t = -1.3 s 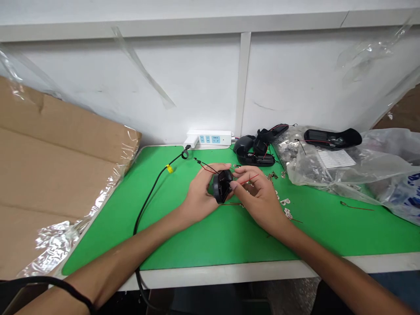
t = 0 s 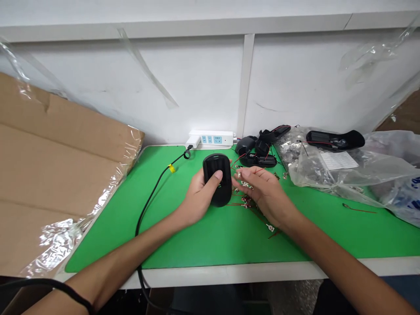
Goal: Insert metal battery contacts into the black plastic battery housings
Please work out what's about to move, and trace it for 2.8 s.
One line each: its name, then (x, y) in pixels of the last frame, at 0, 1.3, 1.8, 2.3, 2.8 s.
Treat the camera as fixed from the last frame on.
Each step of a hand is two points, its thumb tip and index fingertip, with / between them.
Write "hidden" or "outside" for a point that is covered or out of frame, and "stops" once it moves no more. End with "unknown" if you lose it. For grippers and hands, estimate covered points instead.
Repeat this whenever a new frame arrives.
black plastic battery housing: (217, 179) (230, 171) (233, 182) (235, 188) (235, 186)
metal battery contact with red wire: (239, 174) (247, 176) (239, 178) stops
left hand: (223, 170)/(228, 164) (235, 189)/(224, 161) (239, 199)/(235, 171) (240, 203)/(237, 174) (243, 204)/(237, 172)
right hand: (243, 171)/(242, 177) (250, 176)/(251, 178) (243, 176)/(245, 178) (242, 179)/(244, 181) (241, 177)/(243, 182)

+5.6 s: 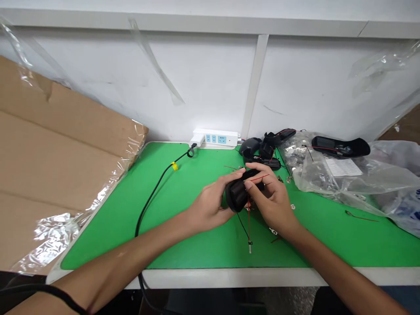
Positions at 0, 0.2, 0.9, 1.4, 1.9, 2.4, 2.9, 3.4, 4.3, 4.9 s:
black plastic battery housing: (240, 192) (241, 191) (248, 192) (247, 191) (246, 192) (243, 194) (245, 198) (239, 191) (236, 204) (238, 206)
metal battery contact with red wire: (245, 182) (245, 181) (252, 181) (257, 180) hidden hidden hidden hidden (247, 180) (246, 188)
left hand: (242, 207)/(243, 175) (241, 206)/(243, 175) (248, 206)/(247, 173) (245, 204)/(247, 173) (244, 207)/(248, 174) (244, 207)/(243, 175) (242, 205)/(247, 178) (246, 207)/(238, 178) (247, 209)/(246, 190) (248, 214)/(245, 194)
right hand: (248, 182)/(247, 188) (248, 181)/(245, 187) (249, 181)/(248, 187) (249, 182)/(249, 189) (247, 182)/(247, 190) (248, 180)/(252, 166) (247, 179)/(244, 168) (260, 165)/(244, 173) (249, 175)/(244, 173) (258, 170)/(251, 181)

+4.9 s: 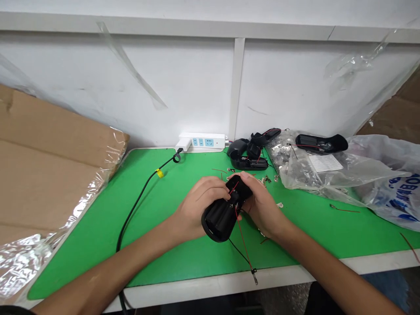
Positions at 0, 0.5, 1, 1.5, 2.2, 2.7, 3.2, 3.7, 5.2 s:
black plastic battery housing: (224, 212) (224, 212) (210, 178) (198, 172) (201, 168) (203, 167) (197, 170) (222, 214) (229, 225)
metal battery contact with red wire: hidden hidden hidden hidden hidden (246, 208) (246, 187) (243, 180) (229, 189)
left hand: (236, 219)/(231, 198) (234, 219)/(230, 199) (225, 184)/(216, 178) (199, 159)/(206, 167) (206, 165)/(202, 166) (207, 165)/(203, 166) (198, 160)/(198, 156) (226, 186)/(230, 180) (228, 189)/(234, 185)
right hand: (242, 173)/(236, 185) (242, 174)/(238, 187) (240, 171)/(231, 171) (236, 177)/(234, 173) (255, 225)/(251, 214) (248, 212)/(248, 213) (246, 186)/(238, 179) (244, 181)/(241, 176) (237, 193)/(231, 190)

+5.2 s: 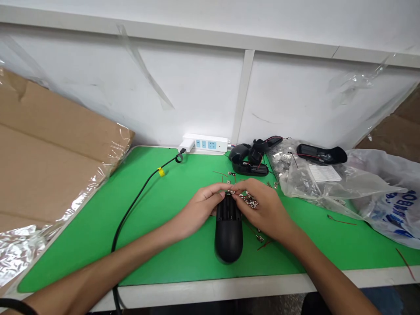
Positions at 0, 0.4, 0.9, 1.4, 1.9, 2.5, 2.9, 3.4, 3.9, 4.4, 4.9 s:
black plastic battery housing: (228, 228) (227, 229) (221, 237) (220, 240) (229, 240) (226, 240) (228, 237) (232, 240) (230, 236) stops
metal battery contact with red wire: (230, 192) (239, 187) (227, 197) stops
left hand: (230, 193)/(235, 189) (223, 193)/(230, 186) (227, 193)/(236, 194) (228, 195)/(237, 198) (228, 198)/(238, 202) (231, 196)/(236, 202) (228, 194)/(234, 195) (228, 197)/(230, 201) (229, 193)/(229, 197) stops
right hand: (238, 197)/(232, 193) (245, 188)/(242, 189) (233, 202)/(229, 203) (234, 203)/(227, 204) (235, 203)/(229, 202) (233, 201)/(231, 202) (231, 200)/(232, 198) (230, 201)/(237, 197) (233, 195)/(237, 197) (234, 200)/(234, 198) (232, 199)/(231, 198)

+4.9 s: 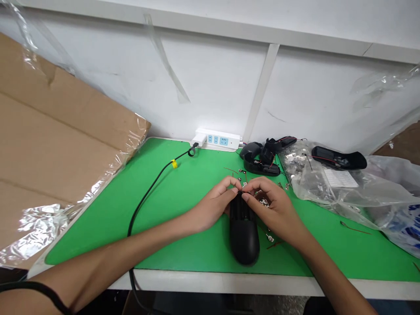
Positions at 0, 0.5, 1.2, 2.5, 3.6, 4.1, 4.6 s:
black plastic battery housing: (244, 229) (242, 228) (240, 231) (240, 237) (242, 232) stops
right hand: (246, 195)/(244, 194) (247, 194)/(245, 193) (253, 188)/(247, 196) (244, 203)/(249, 199) (249, 195)/(246, 193) (251, 194)/(245, 192) (251, 198)/(248, 198)

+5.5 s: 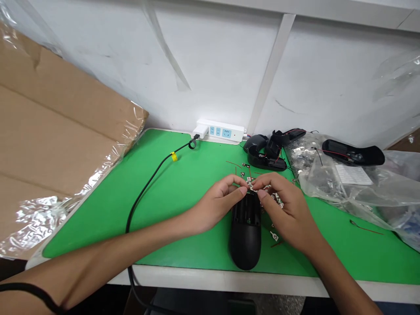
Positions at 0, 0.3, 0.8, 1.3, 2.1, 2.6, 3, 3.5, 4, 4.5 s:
black plastic battery housing: (245, 232) (244, 235) (242, 238) (242, 238) (238, 241) (244, 231) (248, 205) (259, 185) (267, 182) (255, 160)
left hand: (250, 187)/(249, 190) (252, 189)/(250, 192) (252, 192)/(250, 194) (252, 192)/(250, 194) (254, 195)/(250, 197) (252, 187)/(249, 188) (236, 169)/(241, 174) (231, 165)/(238, 172) (244, 183)/(250, 185) (247, 183)/(249, 173)
right hand: (261, 192)/(255, 192) (260, 193)/(257, 200) (256, 198)/(262, 211) (256, 199)/(265, 211) (255, 200)/(265, 212) (252, 190)/(255, 196) (256, 206)/(256, 176) (261, 205)/(268, 174) (282, 172)/(291, 155) (273, 177)/(276, 165)

